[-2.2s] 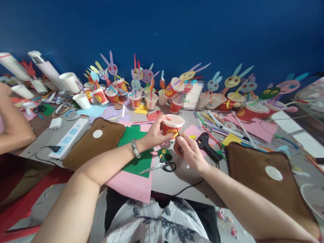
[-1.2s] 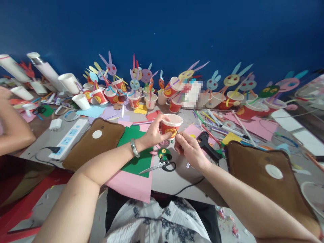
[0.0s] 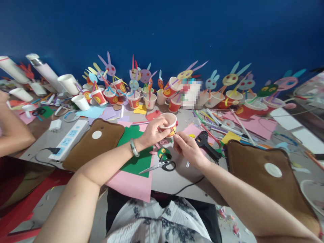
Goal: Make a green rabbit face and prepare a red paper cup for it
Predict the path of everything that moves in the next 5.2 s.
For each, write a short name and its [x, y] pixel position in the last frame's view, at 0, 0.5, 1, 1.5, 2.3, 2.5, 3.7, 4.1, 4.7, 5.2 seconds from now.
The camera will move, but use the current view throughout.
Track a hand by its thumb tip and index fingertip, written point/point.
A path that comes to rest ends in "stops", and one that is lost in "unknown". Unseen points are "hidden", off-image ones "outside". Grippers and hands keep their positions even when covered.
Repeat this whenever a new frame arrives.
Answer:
left hand: [170, 129]/[167, 129] [172, 128]/[167, 132] [173, 130]/[166, 134] [171, 131]/[166, 135] [169, 131]/[166, 135] [171, 132]/[167, 134] [169, 129]/[170, 130] [172, 129]/[167, 134] [171, 129]/[166, 134] [174, 130]/[167, 136]
right hand: [174, 133]/[175, 144] [173, 133]/[178, 142] [174, 136]/[179, 139] [175, 136]/[179, 141] [173, 135]/[176, 144] [174, 136]/[177, 139] [175, 134]/[178, 140] [175, 135]/[179, 137] [175, 134]/[181, 141] [176, 135]/[179, 140]

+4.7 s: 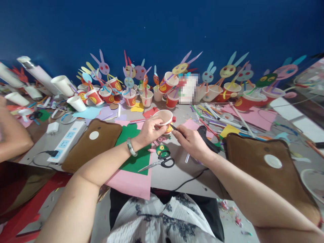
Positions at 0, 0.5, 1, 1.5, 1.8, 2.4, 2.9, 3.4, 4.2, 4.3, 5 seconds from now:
left hand: [168, 125]/[163, 131] [171, 126]/[164, 133] [170, 127]/[161, 134] [168, 128]/[164, 133] [168, 128]/[165, 131] [169, 129]/[168, 130] [170, 130]/[169, 129] [166, 121]/[167, 123] [169, 124]/[164, 125] [168, 123]/[166, 126] [172, 126]/[168, 130]
right hand: [172, 130]/[178, 137] [173, 131]/[177, 136] [172, 132]/[177, 137] [173, 131]/[179, 135] [170, 130]/[177, 139] [172, 132]/[178, 138] [172, 132]/[177, 138] [173, 131]/[179, 136] [174, 131]/[179, 133] [175, 131]/[179, 133] [174, 132]/[176, 131]

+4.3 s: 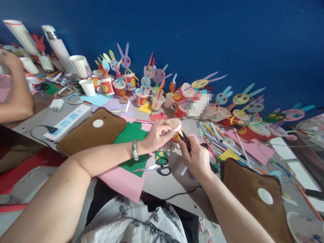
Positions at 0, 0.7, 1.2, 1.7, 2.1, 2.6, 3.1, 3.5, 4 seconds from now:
red paper cup: [175, 129] [179, 128] [179, 129] [178, 130] [179, 130] [179, 132] [177, 135] [174, 137] [172, 140]
left hand: [177, 132]/[173, 133] [180, 135]/[174, 138] [182, 135]/[175, 139] [182, 135]/[176, 139] [182, 135]/[176, 139] [182, 135]/[177, 139] [181, 134]/[178, 137] [178, 129]/[175, 133] [175, 128]/[171, 134]

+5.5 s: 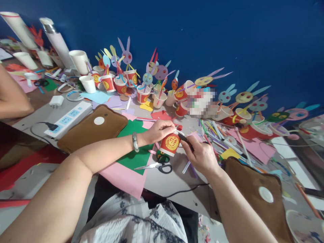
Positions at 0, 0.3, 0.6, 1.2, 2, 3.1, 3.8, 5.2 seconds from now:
red paper cup: [171, 141] [171, 141] [171, 142] [172, 142] [181, 141] [185, 129] stops
small black thread snips: [184, 139] [184, 139] [184, 139] [185, 142] [194, 145] [182, 141] [183, 144] [183, 144]
left hand: [179, 129]/[172, 134] [178, 128]/[171, 134] [179, 129]/[170, 134] [179, 128]/[174, 134] [186, 140]/[186, 142] [178, 129]/[173, 130] [181, 131]/[174, 133] [181, 131]/[175, 133]
right hand: [181, 141]/[184, 143] [181, 142]/[184, 143] [182, 142]/[184, 145] [182, 143]/[184, 144] [187, 143]/[187, 140] [182, 140]/[181, 153] [183, 138]/[176, 148] [183, 136]/[179, 147]

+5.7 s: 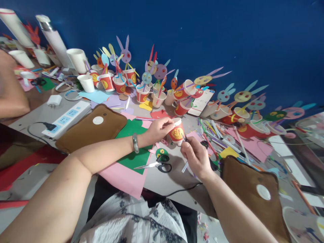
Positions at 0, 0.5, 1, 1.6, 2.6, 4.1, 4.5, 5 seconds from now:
red paper cup: [176, 132] [174, 139] [173, 141] [173, 141] [171, 143] [170, 146] [172, 145] [173, 135]
small black thread snips: [185, 139] [187, 136] [184, 136] [185, 138] [183, 138] [182, 140] [196, 137] [183, 139]
left hand: [177, 124]/[174, 128] [180, 128]/[173, 130] [179, 129]/[175, 131] [177, 131]/[174, 133] [180, 132]/[174, 134] [179, 135]/[173, 136] [180, 134]/[175, 136] [177, 126]/[173, 130]
right hand: [183, 140]/[184, 149] [183, 139]/[187, 140] [183, 140]/[187, 141] [183, 141]/[188, 144] [183, 141]/[188, 145] [182, 142]/[187, 146] [189, 136]/[193, 139] [179, 140]/[181, 142]

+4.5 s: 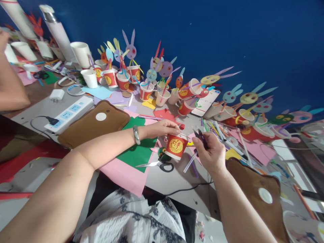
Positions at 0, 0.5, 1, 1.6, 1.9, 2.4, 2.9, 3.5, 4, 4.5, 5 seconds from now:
red paper cup: [176, 145] [177, 134] [178, 131] [181, 130] [182, 131] [181, 135] [182, 137] [182, 131] [181, 132] [182, 134] [183, 134]
small black thread snips: [201, 138] [186, 139] [187, 139] [186, 140] [185, 141] [188, 142] stops
left hand: [185, 134]/[179, 136] [182, 125]/[177, 129] [182, 129]/[177, 131] [184, 132]/[177, 135] [186, 134]/[178, 137] [184, 131]/[179, 133] [185, 130]/[179, 131] [185, 127]/[179, 129] [185, 128]/[179, 129] [186, 129]/[179, 131] [187, 132]/[178, 133]
right hand: [193, 137]/[197, 140] [183, 140]/[184, 142] [183, 141]/[186, 143] [183, 144]/[190, 146] [182, 144]/[188, 147] [184, 142]/[186, 149] [185, 141]/[187, 149] [184, 140]/[185, 144] stops

